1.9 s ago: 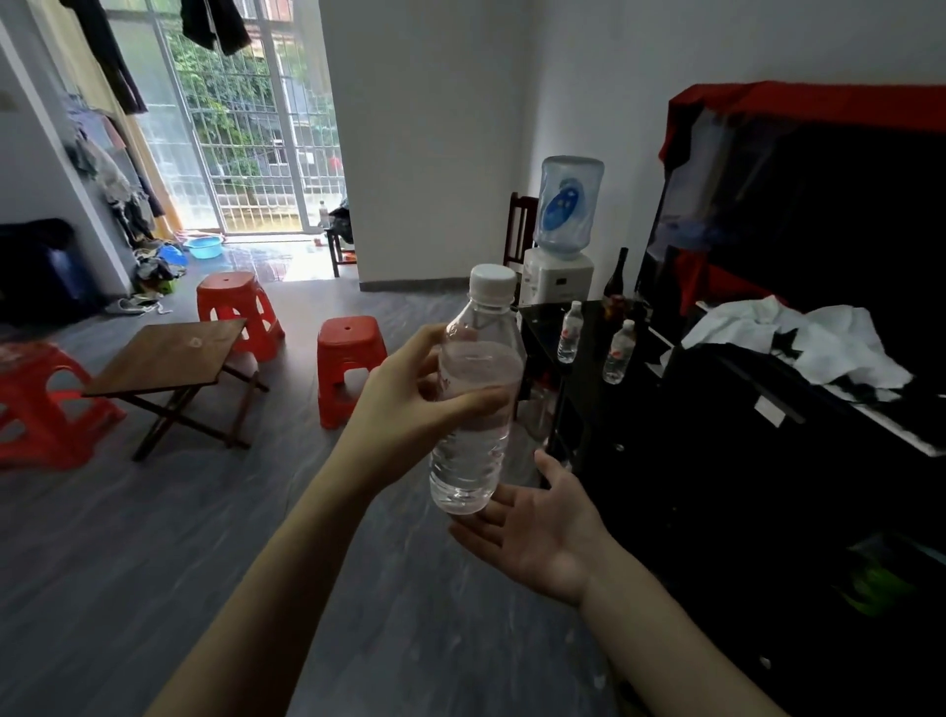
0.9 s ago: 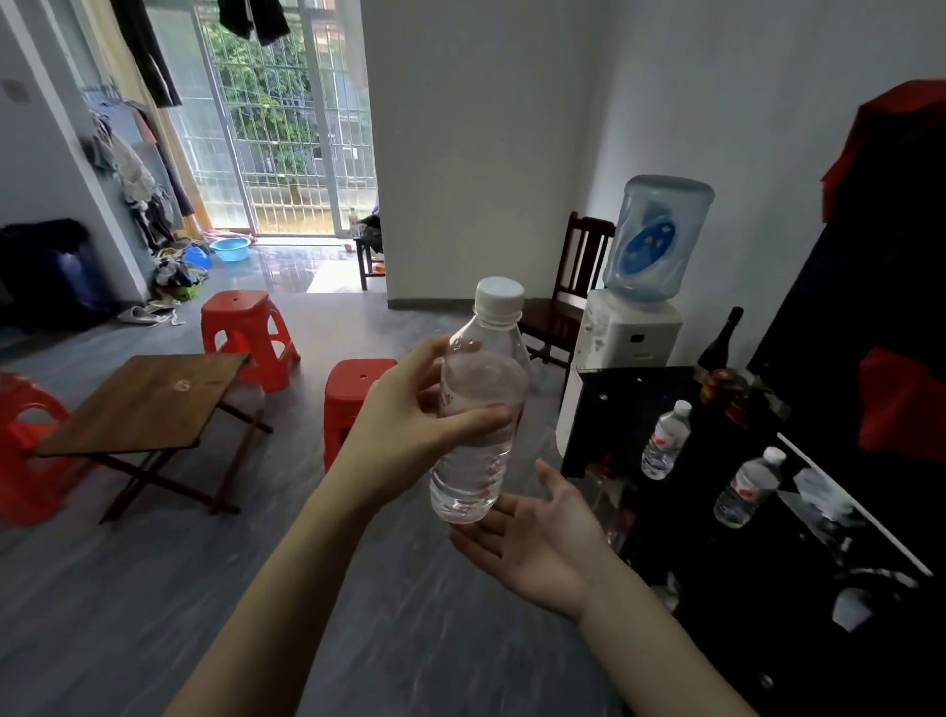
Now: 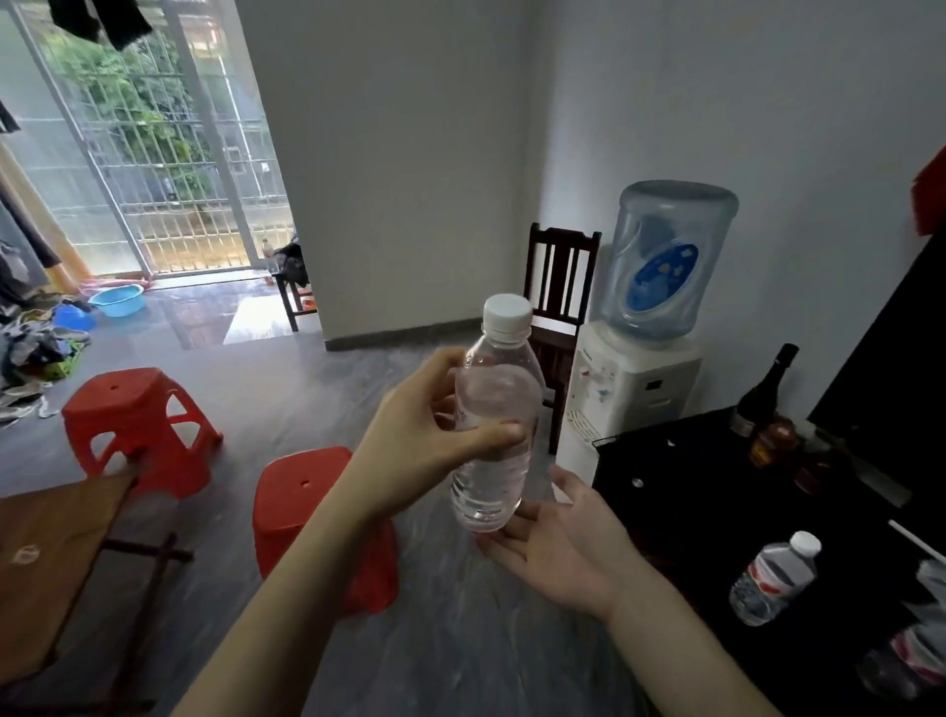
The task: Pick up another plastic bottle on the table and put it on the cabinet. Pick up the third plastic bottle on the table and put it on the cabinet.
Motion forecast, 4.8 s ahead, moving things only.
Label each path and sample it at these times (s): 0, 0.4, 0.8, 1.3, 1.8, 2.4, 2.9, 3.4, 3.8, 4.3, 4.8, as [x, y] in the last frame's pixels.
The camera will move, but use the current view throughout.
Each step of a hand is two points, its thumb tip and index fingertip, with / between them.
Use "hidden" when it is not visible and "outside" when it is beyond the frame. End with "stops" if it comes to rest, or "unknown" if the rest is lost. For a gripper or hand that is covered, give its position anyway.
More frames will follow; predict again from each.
clear plastic bottle with white cap: [495, 417] [571, 292] [665, 270] [726, 298] [732, 356] [700, 457] [690, 459] [687, 452] [687, 452] [687, 452] hidden
left hand: [518, 432]/[495, 362] [581, 328]/[572, 283] [674, 316]/[682, 278] [730, 342]/[755, 315] [727, 394]/[761, 376] [691, 484]/[710, 475] [669, 481]/[703, 474] [761, 354]/[793, 330] [784, 343]/[825, 306] [881, 388]/outside outside
right hand: [544, 467]/[486, 505] [596, 380]/[547, 401] [682, 367]/[632, 377] [747, 408]/[701, 406] [743, 461]/[701, 450] [721, 513]/[693, 513] [739, 480]/[716, 494] [789, 367]/[795, 381] [843, 348]/[916, 328] [941, 423]/outside outside

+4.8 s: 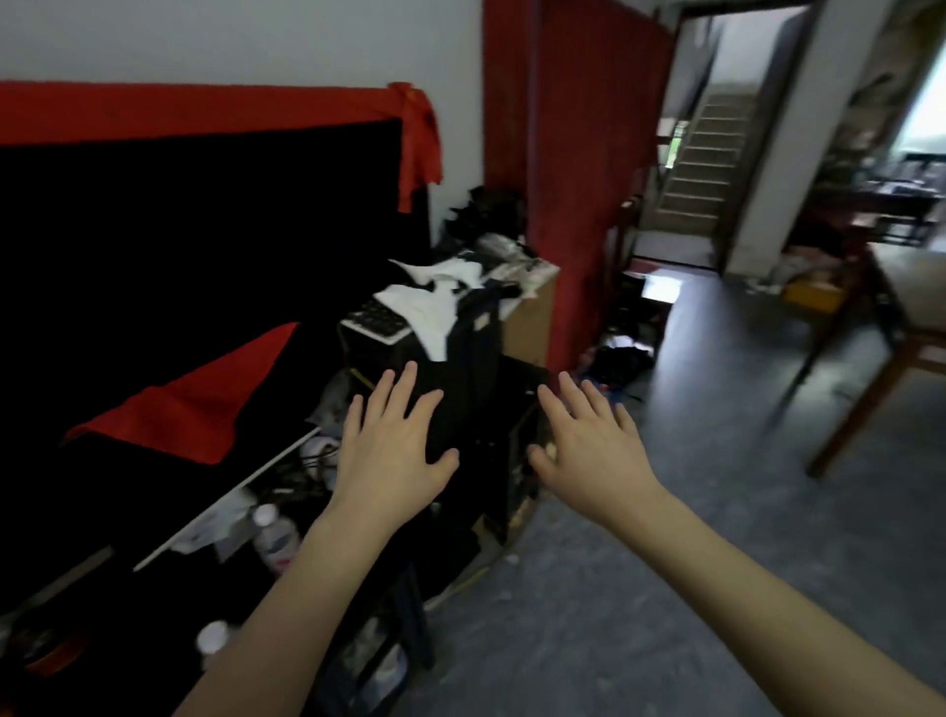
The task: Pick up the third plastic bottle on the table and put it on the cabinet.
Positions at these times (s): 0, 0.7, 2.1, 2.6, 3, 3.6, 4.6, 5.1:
left hand: [460, 444]/[438, 379] [773, 481]/[771, 411] [892, 333]/[888, 293] [860, 273]/[852, 239] [860, 258]/[856, 232] [891, 235]/[887, 217] [854, 205]/[853, 193] [885, 195]/[887, 184]
right hand: [527, 440]/[543, 378] [836, 522]/[896, 475] [918, 343]/outside [888, 279]/[922, 257] [905, 267]/[939, 252] [921, 241]/[942, 230] [878, 210]/[894, 207] [903, 202]/[920, 198]

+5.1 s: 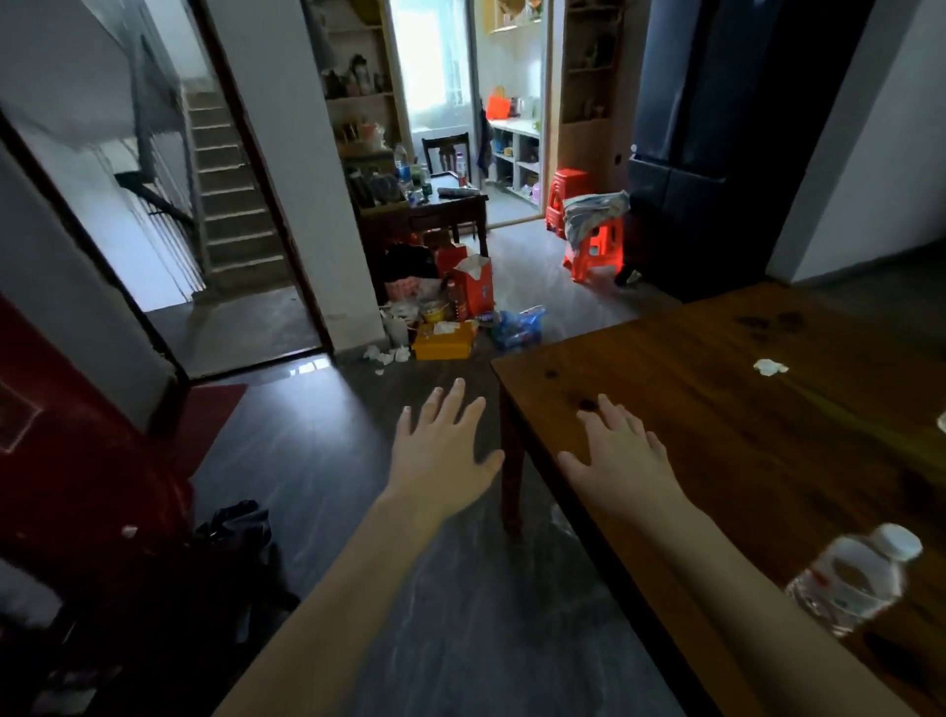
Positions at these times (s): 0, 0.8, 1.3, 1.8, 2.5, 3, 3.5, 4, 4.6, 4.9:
clear plastic bottle with white cap and red-white label: [848, 582] [848, 582] [848, 582] [848, 582] [852, 584] [876, 587] outside outside outside hidden
left hand: [504, 445]/[483, 385] [694, 426]/[712, 381] [805, 540]/[836, 491] [851, 572]/[876, 513] [819, 615]/[852, 539] [862, 622]/[875, 570] [912, 571]/outside outside outside unknown
right hand: [557, 451]/[576, 404] [718, 438]/[769, 418] [889, 576]/outside [935, 612]/outside [880, 612]/[935, 625] [838, 652]/[889, 662] [941, 665]/[870, 620] outside/[924, 632] outside unknown

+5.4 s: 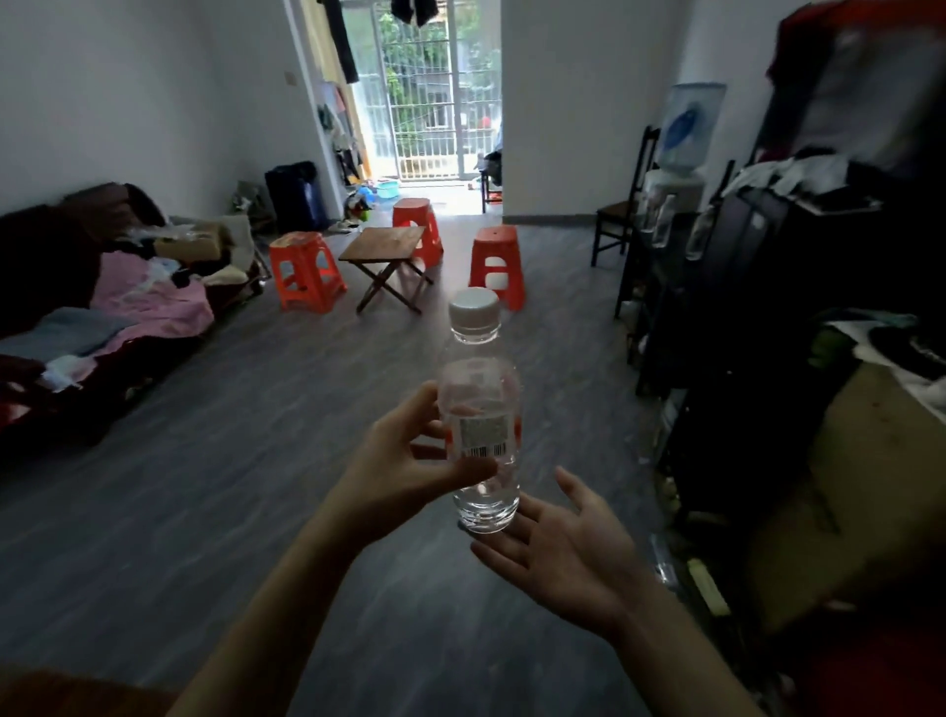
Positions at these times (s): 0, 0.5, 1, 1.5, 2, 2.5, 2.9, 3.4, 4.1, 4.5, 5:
clear plastic bottle with white cap and red-white label: [480, 414] [557, 355] [506, 324] [513, 279] [554, 212] [531, 187] [509, 146] [522, 145] [549, 121] [546, 113] [550, 112]
left hand: [494, 463]/[482, 390] [558, 395]/[558, 340] [499, 356]/[508, 312] [507, 301]/[513, 270] [556, 227]/[553, 205] [533, 197]/[531, 181] [509, 155]/[511, 142] [522, 152]/[523, 141] [548, 126]/[550, 117] [545, 120]/[548, 109] [547, 115]/[553, 109]
right hand: [549, 470]/[481, 495] [614, 418]/[543, 434] [561, 381]/[496, 399] [554, 326]/[502, 349] [588, 249]/[543, 274] [559, 216]/[524, 240] [533, 175]/[505, 197] [538, 167]/[514, 189] [563, 142]/[543, 160] [561, 137]/[542, 153] [563, 132]/[545, 146]

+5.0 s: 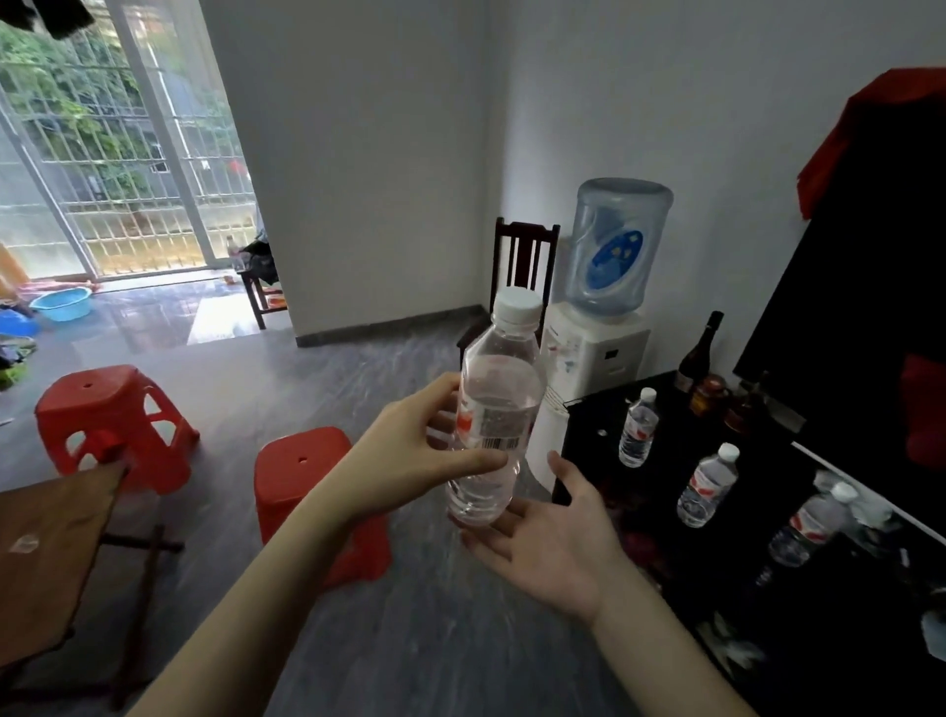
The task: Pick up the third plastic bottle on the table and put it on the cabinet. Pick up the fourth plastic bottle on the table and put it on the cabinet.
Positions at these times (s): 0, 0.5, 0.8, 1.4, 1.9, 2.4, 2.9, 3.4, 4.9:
clear plastic bottle with white cap and red-white label: [495, 411] [539, 291] [579, 264] [635, 241] [652, 256] [654, 317] [642, 359] stops
left hand: [503, 452]/[497, 384] [538, 326]/[541, 295] [572, 298]/[582, 270] [626, 274]/[644, 253] [645, 284]/[666, 273] [646, 343]/[663, 333] [630, 379]/[647, 372] [620, 377]/[650, 369] [706, 285]/[737, 248]
right hand: [541, 451]/[473, 489] [568, 346]/[520, 369] [599, 317]/[554, 334] [656, 305]/[616, 308] [676, 318]/[642, 321] [664, 369]/[639, 372] [660, 401]/[640, 398] [671, 383]/[656, 392] [720, 286]/[772, 266]

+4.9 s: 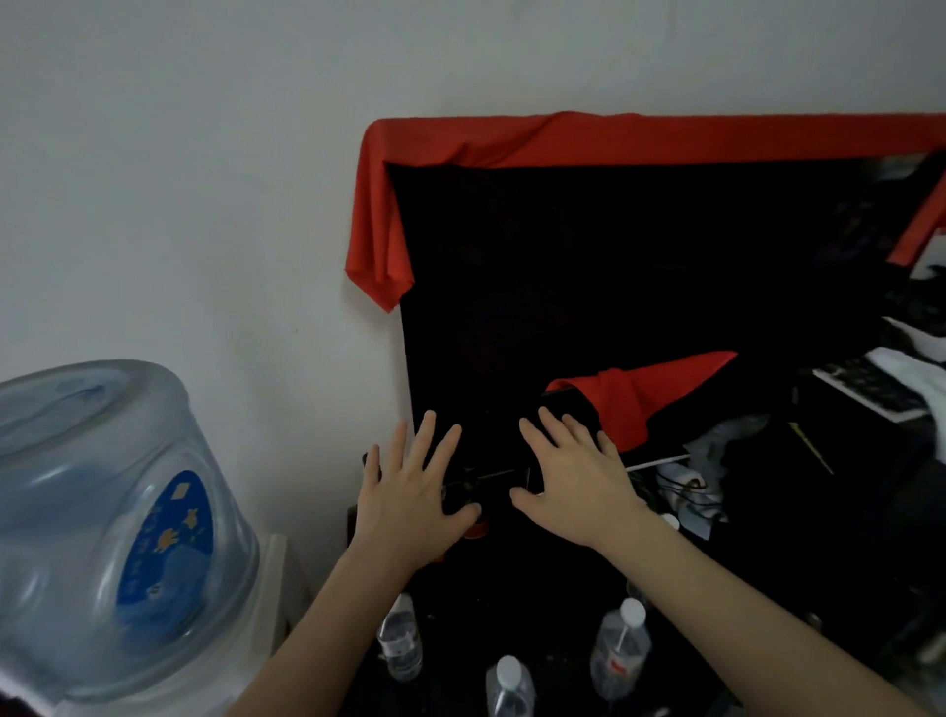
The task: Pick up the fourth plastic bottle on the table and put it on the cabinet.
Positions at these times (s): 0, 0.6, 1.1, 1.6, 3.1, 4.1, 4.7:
left hand: [481, 496]/[454, 414] [664, 569]/[636, 457] outside unknown
right hand: [509, 485]/[521, 410] [687, 584]/[715, 490] outside unknown

